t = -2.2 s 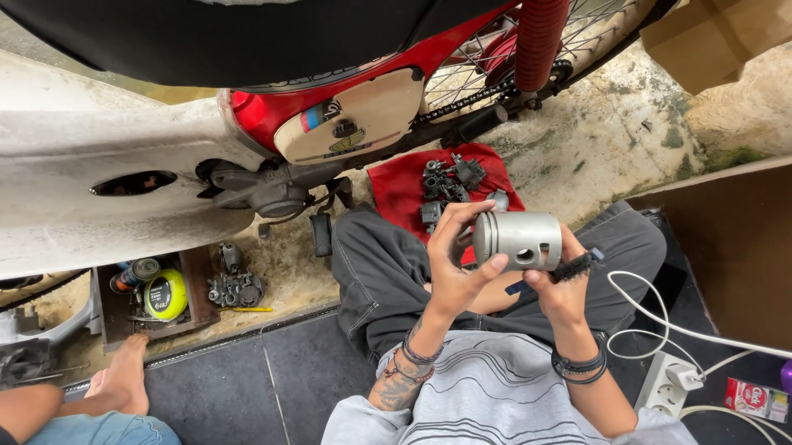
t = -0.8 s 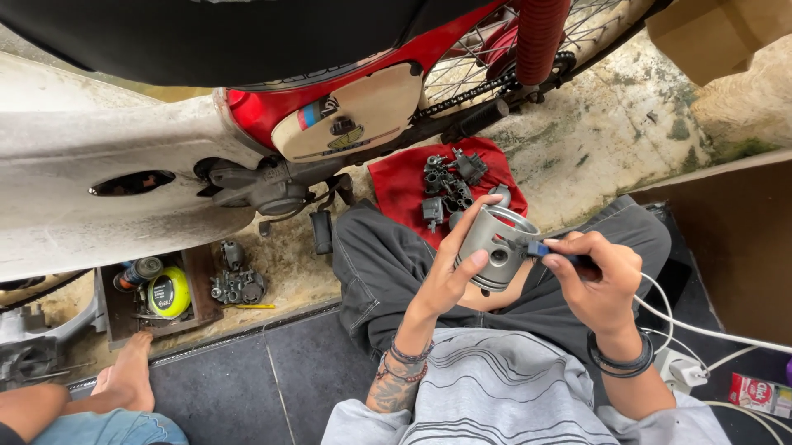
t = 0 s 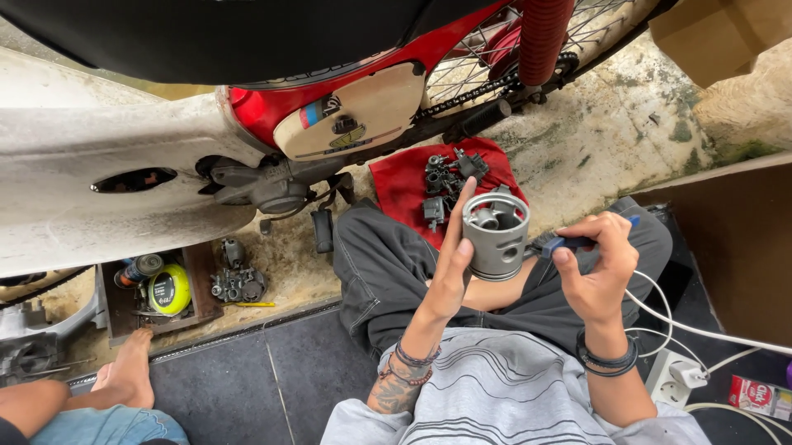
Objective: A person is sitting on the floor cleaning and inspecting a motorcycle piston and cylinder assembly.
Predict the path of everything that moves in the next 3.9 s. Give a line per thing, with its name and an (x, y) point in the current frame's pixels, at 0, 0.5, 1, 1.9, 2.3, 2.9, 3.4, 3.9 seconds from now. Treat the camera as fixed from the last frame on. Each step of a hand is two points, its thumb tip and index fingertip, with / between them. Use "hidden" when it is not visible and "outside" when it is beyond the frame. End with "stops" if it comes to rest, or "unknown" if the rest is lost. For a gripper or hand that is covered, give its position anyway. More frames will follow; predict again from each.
silver metal piston: (495, 235) (494, 246) (495, 243) (496, 257) (484, 252) (489, 241) (469, 237) (499, 241)
small blue-handled brush: (587, 236) (590, 233) (586, 250) (587, 243) (564, 241) (556, 244) (546, 247) (577, 255)
left hand: (468, 238)/(471, 181) (496, 271)/(488, 209) (510, 276)/(480, 208) (504, 280)/(487, 218) (464, 237)/(490, 197) (484, 246)/(487, 189) (471, 244)/(468, 192) (487, 236)/(497, 194)
right hand: (554, 253)/(558, 233) (524, 275)/(550, 246) (521, 294)/(547, 263) (544, 282)/(561, 249) (510, 281)/(537, 247) (523, 274)/(544, 243) (488, 283)/(520, 253) (517, 289)/(547, 259)

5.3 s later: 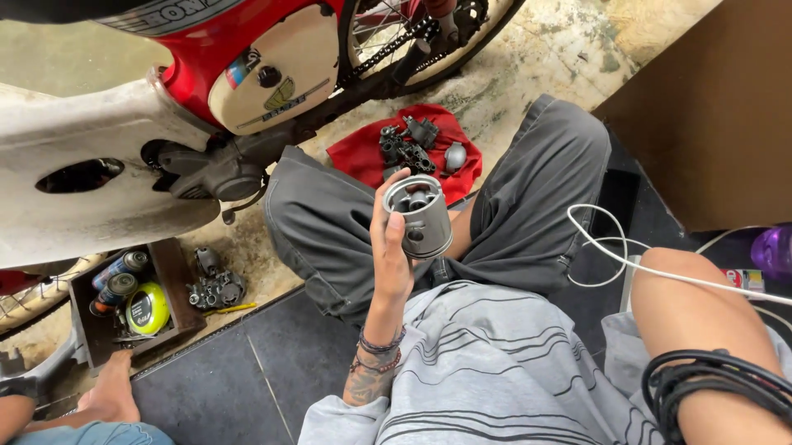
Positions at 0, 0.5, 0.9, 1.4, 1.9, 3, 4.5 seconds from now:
silver metal piston: (417, 216) (400, 201) (406, 165) (492, 19) (428, 32) (430, 62) (416, 44)
small blue-handled brush: hidden (610, 217) (486, 154) (541, 70) (495, 65) (500, 63) (484, 64)
left hand: (399, 209)/(407, 173) (373, 201)/(380, 157) (387, 159)/(387, 121) outside (426, 4)/(457, 0) (422, 41)/(452, 29) (422, 51)/(423, 12)

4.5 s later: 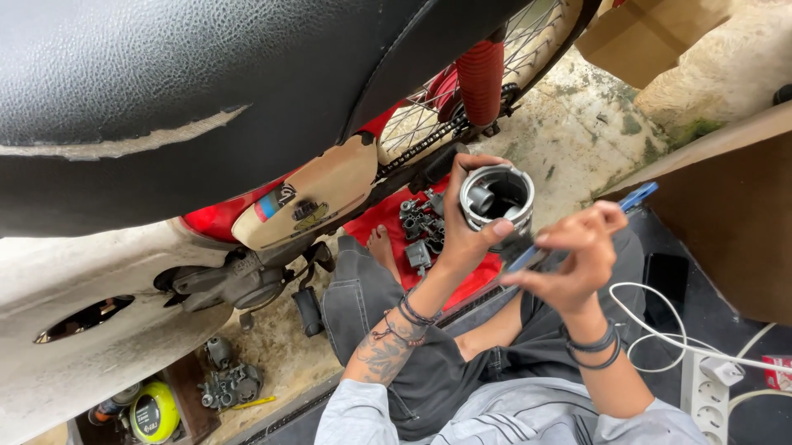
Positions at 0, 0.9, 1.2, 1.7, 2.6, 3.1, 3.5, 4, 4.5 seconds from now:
silver metal piston: (497, 205) (496, 204) (498, 207) (499, 211) (505, 212) (518, 218) (513, 221) (516, 223) (510, 219)
small blue-handled brush: (579, 227) (590, 214) (582, 219) (585, 226) (585, 230) (603, 222) (599, 237) (601, 242) (599, 230)
left hand: (514, 226)/(497, 161) (507, 225)/(493, 161) (511, 226)/(497, 167) (510, 233)/(500, 170) (517, 236)/(506, 175) (521, 233)/(522, 182) (504, 219)/(530, 189) (514, 226)/(529, 191) (504, 227)/(522, 186)
right hand: (511, 276)/(550, 235) (509, 275)/(550, 237) (512, 278)/(550, 238) (521, 276)/(556, 238) (520, 284)/(554, 243) (548, 269)/(574, 232) (532, 278)/(570, 238) (541, 282)/(579, 240) (533, 281)/(565, 239)

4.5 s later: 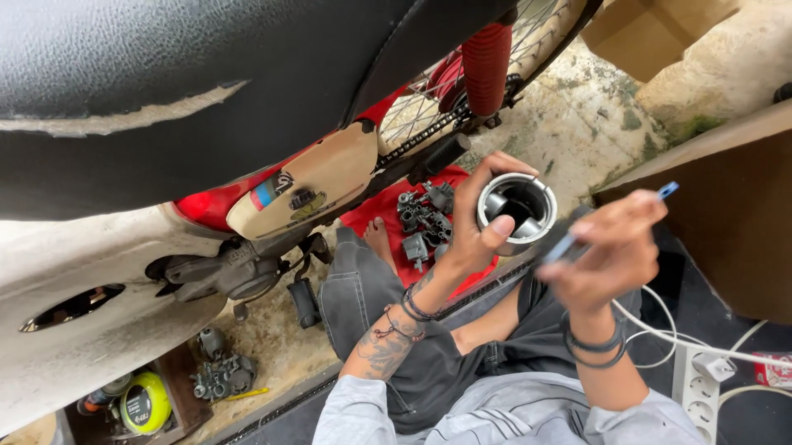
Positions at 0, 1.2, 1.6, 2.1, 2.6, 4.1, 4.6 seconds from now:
silver metal piston: (516, 211) (501, 207) (504, 208) (502, 205) (493, 201) (504, 197) (529, 191)
small blue-handled brush: (606, 224) (592, 223) (586, 224) (588, 214) (579, 224) (556, 234) (586, 208)
left hand: (510, 219)/(529, 178) (493, 214)/(518, 168) (490, 213)/(515, 166) (487, 211)/(513, 164) (480, 207)/(508, 162) (517, 207)/(501, 154) (522, 186)/(523, 134)
right hand: (537, 275)/(570, 233) (530, 263)/(563, 230) (524, 272)/(554, 234) (527, 270)/(554, 230) (512, 276)/(546, 236) (556, 237)/(555, 235) (578, 216)/(583, 215)

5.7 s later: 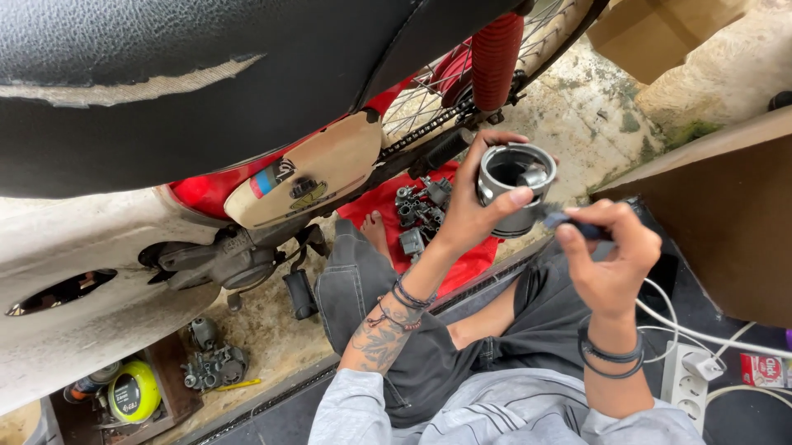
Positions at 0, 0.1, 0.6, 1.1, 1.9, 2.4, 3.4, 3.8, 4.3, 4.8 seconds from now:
small blue-handled brush: (587, 226) (600, 212) (609, 201) (604, 212) (585, 225) (602, 204) (629, 208) (634, 209) (596, 213) (581, 216)
left hand: (528, 193)/(524, 146) (533, 196)/(521, 147) (511, 184)/(528, 142) (518, 213)/(527, 149) (510, 210)/(520, 155) (504, 206)/(517, 150) (537, 220)/(522, 147) (532, 225)/(533, 148) (520, 214)/(531, 149) (512, 206)/(519, 141)
right hand: (559, 225)/(569, 219) (575, 216)/(581, 208) (539, 238)/(574, 210) (527, 251)/(566, 224) (523, 255)/(555, 232) (531, 249)/(564, 224) (539, 238)/(583, 218) (540, 243)/(584, 220) (526, 247)/(566, 224) (512, 245)/(553, 225)

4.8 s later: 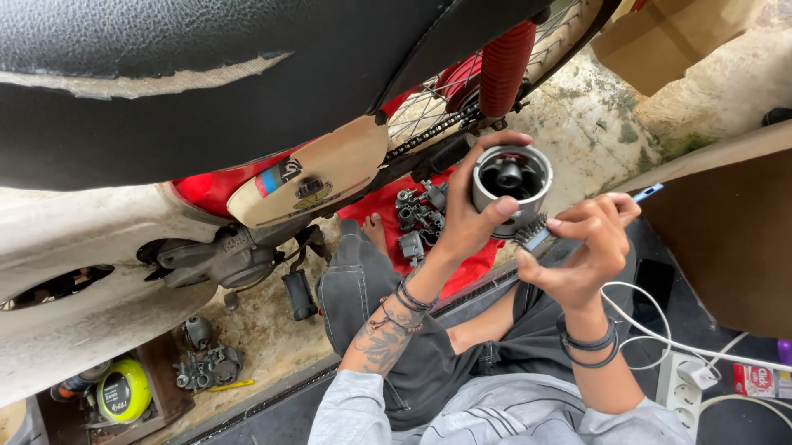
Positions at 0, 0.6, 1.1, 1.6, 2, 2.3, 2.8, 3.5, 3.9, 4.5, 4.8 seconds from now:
silver metal piston: (512, 189) (530, 193) (531, 195) (518, 187) (529, 179) (530, 187) (525, 188) (529, 195) (525, 196) (520, 194) (519, 189)
small blue-handled brush: (589, 218) (627, 204) (626, 209) (591, 221) (599, 221) (619, 216) (601, 224) (623, 204) (611, 214) (589, 226) (580, 228)
left hand: (523, 206)/(530, 142) (536, 208)/(538, 150) (539, 207)/(547, 156) (536, 200)/(536, 150) (527, 186)/(528, 136) (533, 201)/(524, 145) (529, 208)/(516, 152) (528, 207)/(528, 149) (539, 217)/(538, 155) (540, 220)/(533, 147) (538, 218)/(528, 145)
right hand: (519, 246)/(560, 227) (547, 237)/(584, 214) (548, 243)/(585, 220) (531, 247)/(566, 229) (528, 244)/(567, 226) (538, 241)/(578, 223) (530, 252)/(567, 226) (545, 247)/(578, 220) (540, 253)/(573, 224) (519, 257)/(560, 232) (509, 257)/(549, 234)

